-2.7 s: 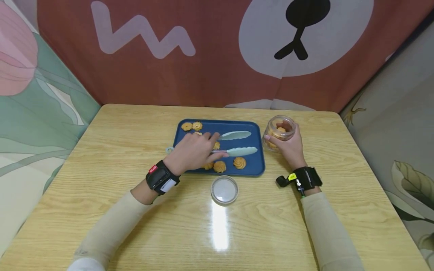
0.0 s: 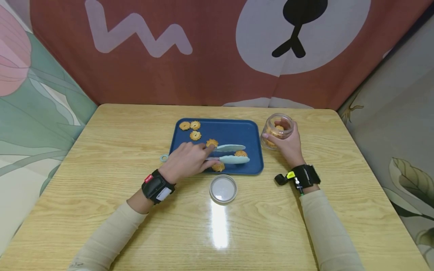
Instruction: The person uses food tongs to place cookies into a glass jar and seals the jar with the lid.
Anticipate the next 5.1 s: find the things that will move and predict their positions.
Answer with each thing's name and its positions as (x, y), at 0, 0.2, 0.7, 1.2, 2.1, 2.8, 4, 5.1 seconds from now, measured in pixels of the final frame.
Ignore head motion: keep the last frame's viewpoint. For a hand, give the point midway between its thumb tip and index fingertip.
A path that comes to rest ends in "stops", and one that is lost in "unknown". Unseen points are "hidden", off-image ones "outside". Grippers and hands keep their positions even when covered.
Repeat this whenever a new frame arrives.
mint green food tongs: (212, 154) (213, 153) (217, 147) (225, 140) (242, 125) (249, 120) (247, 121) (210, 137)
swirled golden cookie: (241, 154) (242, 153) (246, 145) (256, 139) (274, 121) (279, 118) hidden hidden
left hand: (218, 156) (219, 154) (222, 148) (232, 142) (249, 125) (257, 121) (254, 122) (216, 139)

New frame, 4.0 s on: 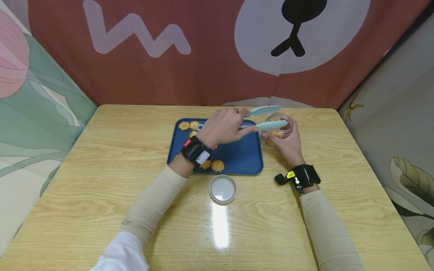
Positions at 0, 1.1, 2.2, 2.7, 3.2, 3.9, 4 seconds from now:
mint green food tongs: (246, 120) (209, 137) (190, 162) (193, 161) (192, 160) (199, 154) (202, 152)
round ridged golden cookie: (218, 166) (218, 166) (218, 166) (220, 161) (220, 160) (227, 153) (230, 151)
left hand: (253, 122) (215, 139) (198, 163) (200, 162) (200, 160) (205, 156) (209, 154)

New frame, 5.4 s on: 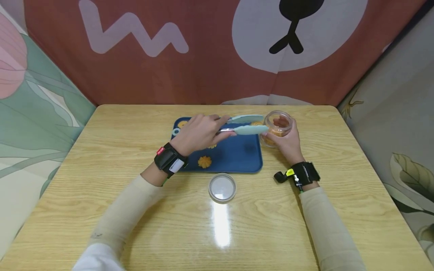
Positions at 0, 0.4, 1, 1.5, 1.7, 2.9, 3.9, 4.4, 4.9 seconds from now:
mint green food tongs: (227, 126) (233, 122) (243, 118) (249, 117) (250, 116) (238, 114) (198, 136) (189, 146) (187, 145)
round ridged golden cookie: (257, 124) (264, 120) (272, 115) (278, 114) (279, 114) hidden hidden hidden hidden
left hand: (233, 128) (239, 124) (250, 119) (257, 117) (258, 116) (249, 110) (204, 138) (195, 145) (194, 145)

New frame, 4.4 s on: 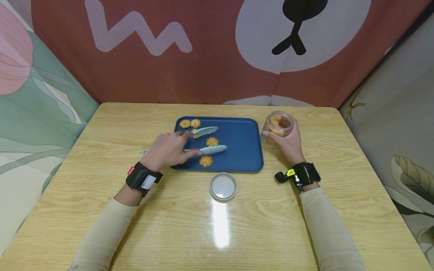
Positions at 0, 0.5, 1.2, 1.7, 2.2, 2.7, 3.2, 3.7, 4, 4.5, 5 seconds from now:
mint green food tongs: (191, 145) (189, 144) (188, 144) (194, 142) (202, 139) (216, 132) (228, 125) (239, 120) (245, 119) (251, 119) (252, 120)
star-shaped golden cookie: (212, 142) (212, 141) (212, 140) (217, 139) (227, 133) (242, 126) (255, 120) (266, 115) (271, 115) (277, 114) (278, 118)
left hand: (197, 144) (196, 144) (196, 144) (200, 143) (208, 139) (221, 132) (234, 126) (245, 121) (251, 121) (258, 119) (259, 120)

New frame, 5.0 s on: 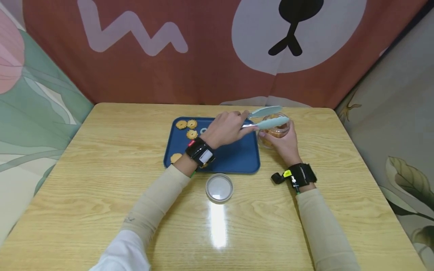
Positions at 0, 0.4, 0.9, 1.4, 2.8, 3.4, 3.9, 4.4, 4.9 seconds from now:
mint green food tongs: (249, 121) (245, 120) (238, 119) (215, 122) (168, 141) (167, 139) (169, 136) (184, 129) (204, 125)
pale flower-shaped cookie: (192, 134) (192, 134) (192, 134) (192, 134) (192, 134) (191, 133) (194, 130) (210, 121) (230, 119)
left hand: (255, 121) (251, 122) (245, 120) (221, 122) (174, 142) (172, 142) (175, 139) (191, 129) (210, 125)

